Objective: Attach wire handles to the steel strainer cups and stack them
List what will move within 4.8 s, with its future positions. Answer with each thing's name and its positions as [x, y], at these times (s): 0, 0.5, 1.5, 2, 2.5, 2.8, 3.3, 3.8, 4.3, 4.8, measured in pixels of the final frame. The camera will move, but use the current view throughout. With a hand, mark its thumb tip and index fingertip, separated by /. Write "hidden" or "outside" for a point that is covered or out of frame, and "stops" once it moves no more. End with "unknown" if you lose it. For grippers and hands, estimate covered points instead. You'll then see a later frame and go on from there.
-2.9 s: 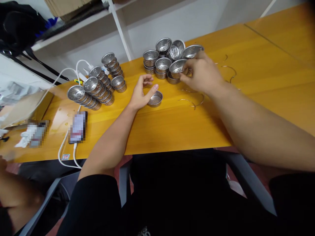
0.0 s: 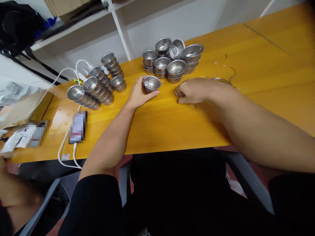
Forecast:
steel strainer cup: [151, 85] [150, 84] [159, 89] [161, 89] [157, 88] [157, 88] [157, 87] [154, 86] stops
curved wire handle: [177, 94] [169, 80] [164, 81] [163, 82] [162, 84] [160, 86] [160, 86] [157, 83] hidden hidden
left hand: [159, 94]/[150, 79] [159, 93]/[150, 77] [167, 102]/[160, 80] [170, 100]/[161, 81] [163, 96]/[161, 83] [165, 99]/[160, 81] [167, 96]/[160, 81] [162, 94]/[155, 80] [161, 94]/[155, 79] [159, 94]/[154, 77]
right hand: [181, 100]/[184, 99] [172, 81]/[168, 83] [157, 82]/[163, 85] [154, 81]/[163, 81] [157, 86]/[163, 86] [160, 92]/[166, 88] [157, 92]/[165, 87] [156, 88]/[158, 83] [157, 97]/[156, 91] [155, 96]/[156, 90]

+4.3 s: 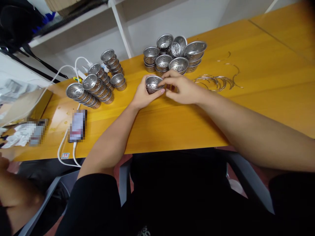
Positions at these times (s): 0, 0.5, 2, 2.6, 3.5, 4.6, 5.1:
steel strainer cup: [154, 84] [153, 83] [179, 61] [180, 59] stops
steel strainer cup: [118, 80] [118, 80] [117, 80] [132, 78] [128, 78] [125, 78] [138, 75]
curved wire handle: [187, 100] [187, 100] [187, 100] [184, 100] [180, 99] [178, 97] [171, 88]
left hand: [162, 93]/[156, 77] [160, 93]/[155, 75] [139, 86]/[131, 72] [137, 85]/[126, 73] [136, 79]/[127, 75] [133, 81]/[123, 74] [151, 78]/[135, 67]
right hand: [158, 96]/[156, 90] [156, 94]/[156, 88] [188, 57]/[182, 52] [189, 102]/[189, 101] [184, 103]/[186, 101] [183, 102]/[186, 101] [177, 91]/[175, 89]

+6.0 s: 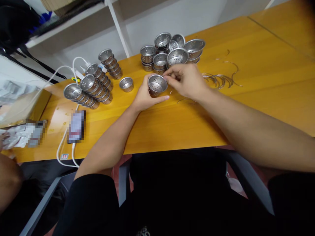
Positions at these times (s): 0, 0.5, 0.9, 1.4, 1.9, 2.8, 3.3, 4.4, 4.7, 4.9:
steel strainer cup: [157, 85] [159, 86] [159, 87] [157, 86] [156, 86] [153, 83] [152, 83] [160, 75] [161, 72] [161, 72]
curved wire handle: [165, 77] [163, 80] [162, 80] [160, 83] [160, 84] [157, 81] hidden hidden hidden hidden
left hand: [165, 100]/[156, 73] [168, 98]/[159, 76] [167, 98]/[161, 78] [164, 97]/[160, 78] [164, 96]/[160, 79] [160, 94]/[154, 76] [159, 94]/[154, 75] [154, 90]/[154, 86] [153, 88]/[153, 82] [148, 82]/[140, 72]
right hand: [157, 80]/[161, 81] [154, 78]/[163, 82] [153, 80]/[162, 80] [158, 87]/[165, 84] [155, 89]/[164, 85] [157, 88]/[159, 84] [156, 94]/[154, 87] [157, 92]/[151, 86] stops

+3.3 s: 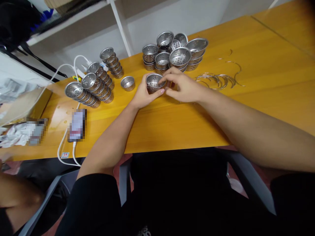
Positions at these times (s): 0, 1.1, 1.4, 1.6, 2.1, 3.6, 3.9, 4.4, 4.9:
steel strainer cup: [155, 83] [162, 74] [163, 71] stops
steel strainer cup: [128, 83] [128, 83] [128, 83] [128, 83] [130, 81] [147, 79] [152, 80] [155, 83] [156, 81]
curved wire handle: hidden hidden hidden hidden hidden [168, 79] [169, 73] [168, 73] [167, 71]
left hand: [161, 93]/[156, 75] [156, 90]/[156, 85] [154, 88]/[154, 81] [150, 81]/[142, 71] [137, 84]/[126, 72] [159, 84]/[147, 71] [157, 90]/[149, 70] [163, 96]/[154, 75] [162, 91]/[154, 73]
right hand: [157, 93]/[156, 86] [158, 91]/[152, 85] [158, 91]/[155, 83] [157, 93]/[153, 83] [156, 94]/[153, 82] [171, 87]/[168, 82] [163, 77]/[169, 77] [161, 76]/[167, 77] [161, 75]/[168, 77]

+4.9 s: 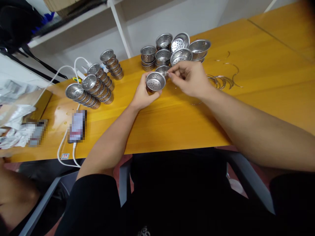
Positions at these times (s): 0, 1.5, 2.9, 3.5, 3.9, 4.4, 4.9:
steel strainer cup: [163, 70] [163, 70] [163, 70] [163, 70] [163, 70] [163, 70] [158, 83]
steel strainer cup: [156, 82] [158, 87] [157, 86] [156, 86] [153, 84] [151, 83] [147, 74]
curved wire handle: [167, 73] [164, 81] [161, 83] [160, 83] [158, 81] hidden hidden
left hand: [162, 92]/[154, 74] [170, 97]/[159, 79] [164, 96]/[161, 78] [164, 95]/[161, 78] [160, 93]/[155, 78] [159, 90]/[151, 76] [154, 82]/[145, 68]
right hand: [160, 77]/[167, 78] [156, 83]/[165, 84] [160, 86]/[166, 83] [157, 88]/[163, 84] [158, 85]/[158, 86] [159, 92]/[153, 80] [157, 95]/[153, 82]

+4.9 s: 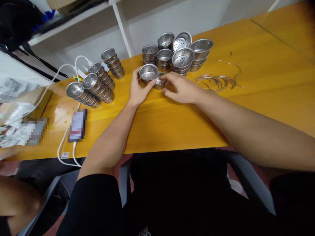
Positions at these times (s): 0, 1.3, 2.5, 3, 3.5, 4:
steel strainer cup: [159, 82] [163, 76] stops
steel strainer cup: [149, 73] [163, 68] stops
stack of steel strainer cups: [114, 66] [114, 66] [120, 68] [130, 70] [128, 74] [130, 77]
steel strainer cup: [108, 54] [108, 54] [113, 52] [124, 57] [122, 62] [122, 61]
left hand: [155, 82]/[147, 67] [156, 82]/[148, 71] [140, 56]/[125, 37] [139, 64]/[125, 61] [134, 65]/[122, 59] [140, 63]/[125, 54]
right hand: [158, 94]/[155, 81] [156, 97]/[154, 90] [159, 99]/[155, 91] [159, 98]/[154, 92] [159, 98]/[155, 93] [160, 98]/[156, 94]

